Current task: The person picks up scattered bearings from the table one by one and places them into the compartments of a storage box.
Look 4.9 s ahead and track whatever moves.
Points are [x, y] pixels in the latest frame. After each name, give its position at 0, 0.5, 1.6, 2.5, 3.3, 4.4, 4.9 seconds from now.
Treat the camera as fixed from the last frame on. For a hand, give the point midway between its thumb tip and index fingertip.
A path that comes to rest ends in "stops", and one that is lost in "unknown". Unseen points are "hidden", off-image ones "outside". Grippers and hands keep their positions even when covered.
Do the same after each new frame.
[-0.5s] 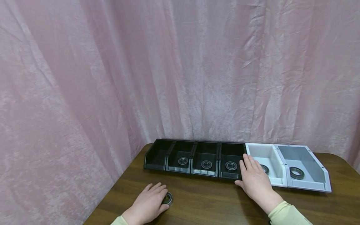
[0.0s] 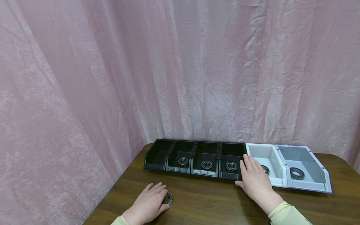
round metal ball bearing: [167, 199] [167, 199] [165, 183] [165, 165] [163, 158] [161, 150] [159, 148]
left hand: [166, 199] [166, 200] [165, 184] [164, 166] [162, 158] [160, 151] [158, 149]

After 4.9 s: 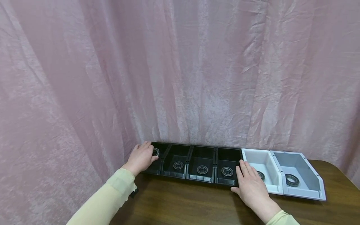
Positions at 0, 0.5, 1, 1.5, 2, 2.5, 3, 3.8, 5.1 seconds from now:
round metal ball bearing: [155, 152] [154, 152] [154, 152] [154, 153] [154, 155] [154, 156] [155, 157] [156, 161] [156, 164]
left hand: [154, 153] [153, 153] [153, 153] [152, 153] [153, 154] [153, 156] [154, 157] [154, 161] [156, 164]

